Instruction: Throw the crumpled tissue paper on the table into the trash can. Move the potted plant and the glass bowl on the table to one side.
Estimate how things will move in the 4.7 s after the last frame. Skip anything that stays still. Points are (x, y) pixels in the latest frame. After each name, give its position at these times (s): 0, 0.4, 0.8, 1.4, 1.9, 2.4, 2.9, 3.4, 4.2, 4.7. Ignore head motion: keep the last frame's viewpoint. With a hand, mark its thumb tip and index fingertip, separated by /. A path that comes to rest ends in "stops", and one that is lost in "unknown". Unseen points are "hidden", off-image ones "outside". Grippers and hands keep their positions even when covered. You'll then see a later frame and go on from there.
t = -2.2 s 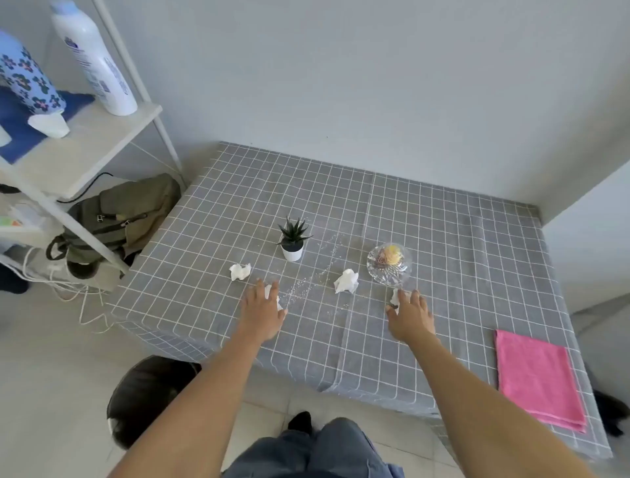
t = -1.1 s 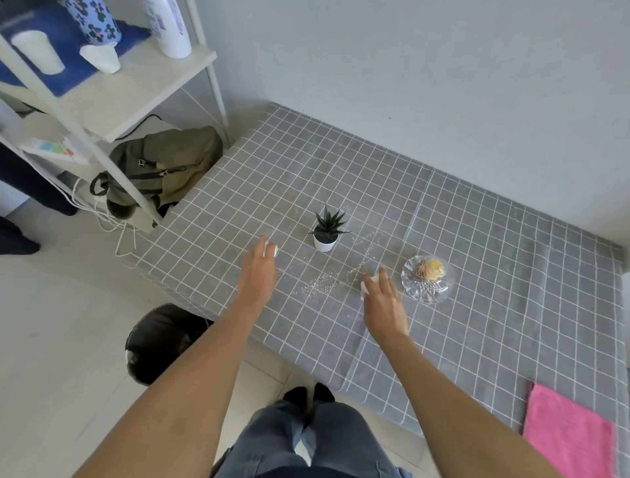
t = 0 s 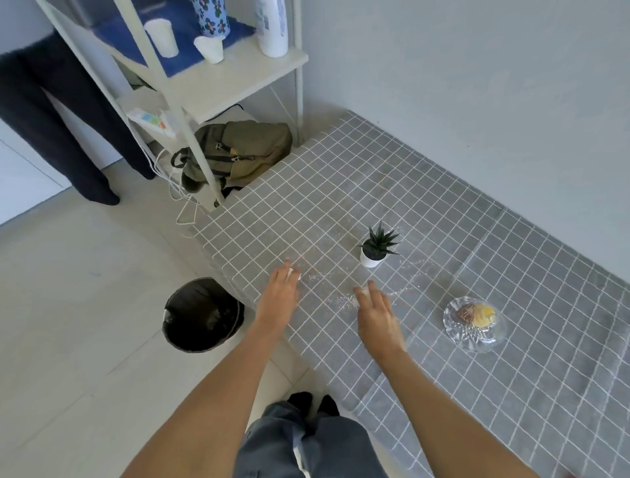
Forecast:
crumpled white tissue: (293, 274) (219, 288) (131, 292) (112, 290) (145, 305) (161, 307) hidden hidden hidden hidden
crumpled white tissue: (361, 295) (284, 275) (196, 264) (155, 283) (187, 298) hidden hidden hidden hidden hidden
left hand: (295, 282)/(298, 259) (221, 306)/(224, 290) (132, 299)/(132, 274) (113, 295)/(114, 278) (148, 310)/(149, 299) (160, 310)/(160, 299) (173, 305)/(162, 289) (131, 288)/(119, 271) (162, 260)/(154, 226) (297, 297)/(296, 258)
right hand: (369, 313)/(356, 286) (293, 290)/(277, 263) (203, 277)/(186, 252) (157, 292)/(145, 270) (183, 305)/(180, 287) (191, 313)/(194, 293) (201, 305)/(207, 287) (165, 289)/(170, 268) (216, 266)/(227, 235) (357, 335)/(378, 306)

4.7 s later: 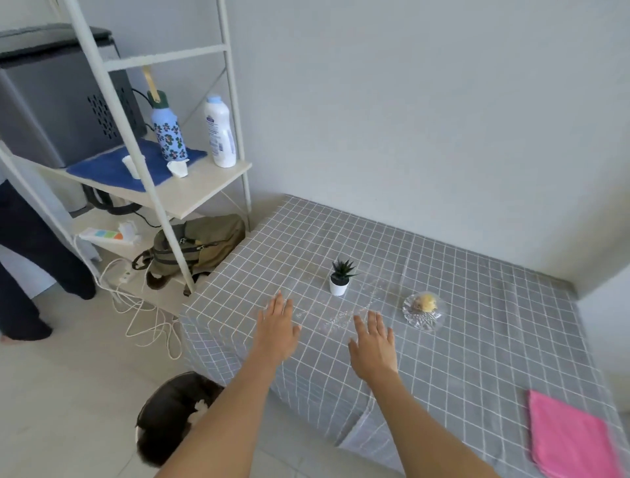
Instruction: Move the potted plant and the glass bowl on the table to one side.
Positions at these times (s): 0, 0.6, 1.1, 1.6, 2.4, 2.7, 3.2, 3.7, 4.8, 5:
small succulent in white pot: (340, 279) (340, 279) (340, 279) (339, 279) (340, 280) (339, 279) (324, 277) (273, 272) (264, 264) (263, 264)
glass bowl with ornaments: (422, 309) (422, 309) (422, 309) (422, 308) (421, 309) (421, 309) (396, 293) (322, 259) (284, 246) (285, 246)
left hand: (298, 320)/(288, 292) (334, 316)/(325, 291) (341, 304)/(322, 279) (355, 289)/(338, 278) (352, 288)/(342, 280) (351, 287)/(337, 275) (337, 286)/(317, 270) (286, 275)/(262, 265) (274, 265)/(249, 263) (273, 264)/(248, 261)
right hand: (351, 334)/(358, 308) (415, 328)/(430, 307) (413, 308)/(441, 291) (405, 311)/(440, 296) (402, 313)/(436, 296) (401, 315)/(435, 294) (379, 302)/(408, 277) (310, 271)/(327, 244) (275, 258)/(288, 230) (277, 258)/(288, 229)

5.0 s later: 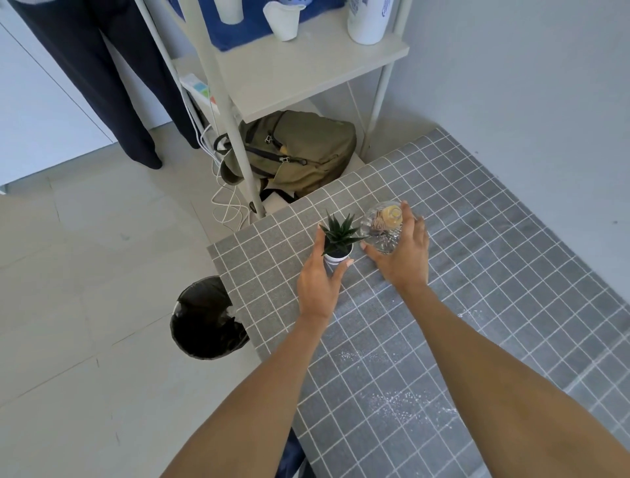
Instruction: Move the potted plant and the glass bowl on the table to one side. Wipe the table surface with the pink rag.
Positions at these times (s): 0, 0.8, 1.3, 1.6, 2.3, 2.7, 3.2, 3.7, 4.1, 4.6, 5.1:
pink rag: outside outside outside outside outside outside outside outside (477, 429) (458, 371) (424, 382)
left hand: (350, 256)/(317, 229) (341, 324)/(327, 285) outside/(488, 442) outside outside outside outside outside (452, 413)/(491, 382) (423, 350)/(458, 325) (380, 384)/(409, 355)
right hand: (362, 242)/(406, 203) (433, 340)/(473, 315) outside outside outside outside outside outside outside/(573, 446) (489, 440)/(511, 393) (413, 443)/(445, 409)

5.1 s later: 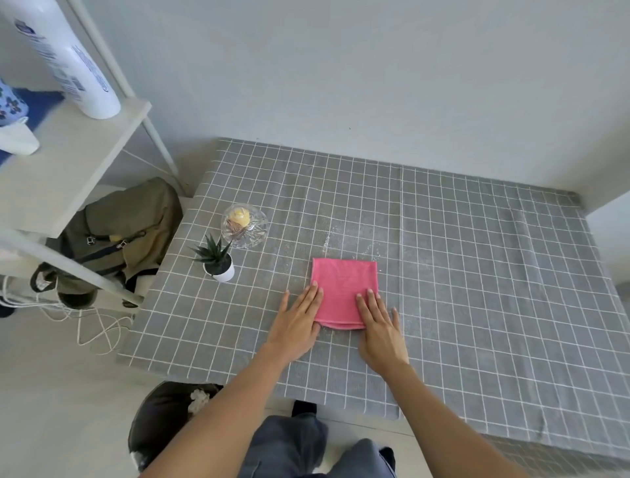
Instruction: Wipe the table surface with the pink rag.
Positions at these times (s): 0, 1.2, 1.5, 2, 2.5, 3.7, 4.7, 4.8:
pink rag: (344, 292) (345, 279) (347, 277) (299, 316) (309, 312) (322, 332) (316, 336) (323, 337)
left hand: (321, 317)/(320, 284) (270, 287)/(265, 263) (268, 292)/(262, 267) (245, 312)/(241, 288) (243, 312)/(242, 287) stops
right hand: (362, 327)/(362, 292) (323, 297)/(327, 267) (326, 291)/(331, 263) (277, 335)/(278, 303) (288, 324)/(289, 291) (295, 329)/(309, 301) (294, 338)/(305, 310) (299, 337)/(312, 309)

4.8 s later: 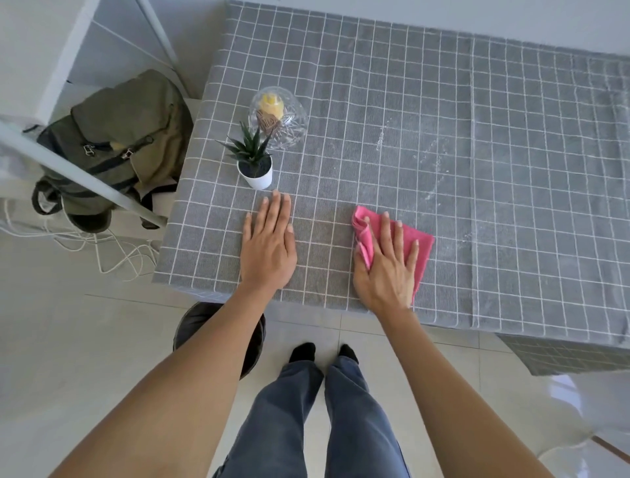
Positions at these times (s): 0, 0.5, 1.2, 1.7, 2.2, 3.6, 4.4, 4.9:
pink rag: (392, 246) (392, 245) (435, 239) (359, 237) (388, 236) (496, 241) (438, 232) (461, 235)
left hand: (286, 226)/(281, 195) (286, 225)/(281, 195) (286, 225)/(282, 195) (286, 226)/(283, 197) (311, 219)/(309, 190) stops
right hand: (358, 249)/(372, 217) (361, 249)/(374, 218) (401, 237)/(421, 208) (331, 243)/(336, 211) (360, 239)/(373, 206) (463, 232)/(486, 209) (414, 231)/(429, 201) (428, 227)/(453, 202)

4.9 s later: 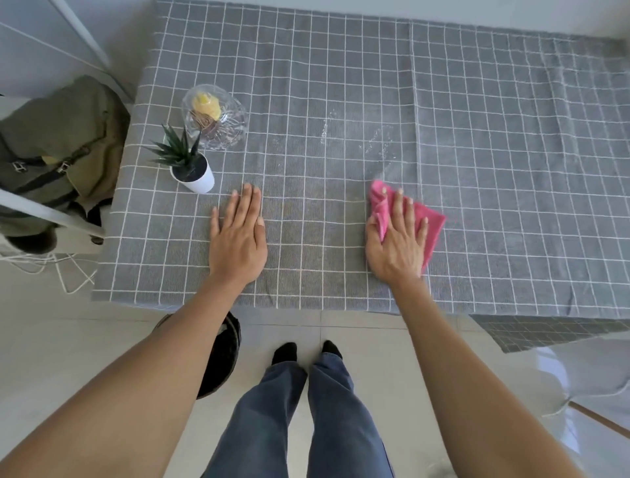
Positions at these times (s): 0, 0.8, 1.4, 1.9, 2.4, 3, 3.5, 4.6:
pink rag: (407, 223) (425, 224) (330, 230) (415, 222) (398, 219) (357, 193) (384, 192) (365, 200)
left hand: (256, 219)/(252, 189) (254, 218)/(250, 189) (253, 219)/(248, 188) (252, 218)/(247, 188) (253, 217)/(247, 186) (260, 179)/(256, 151) stops
right hand: (374, 217)/(397, 190) (398, 224)/(412, 195) (301, 235)/(309, 200) (388, 221)/(402, 195) (367, 214)/(385, 186) (334, 198)/(343, 166) (353, 188)/(368, 161) (334, 198)/(349, 167)

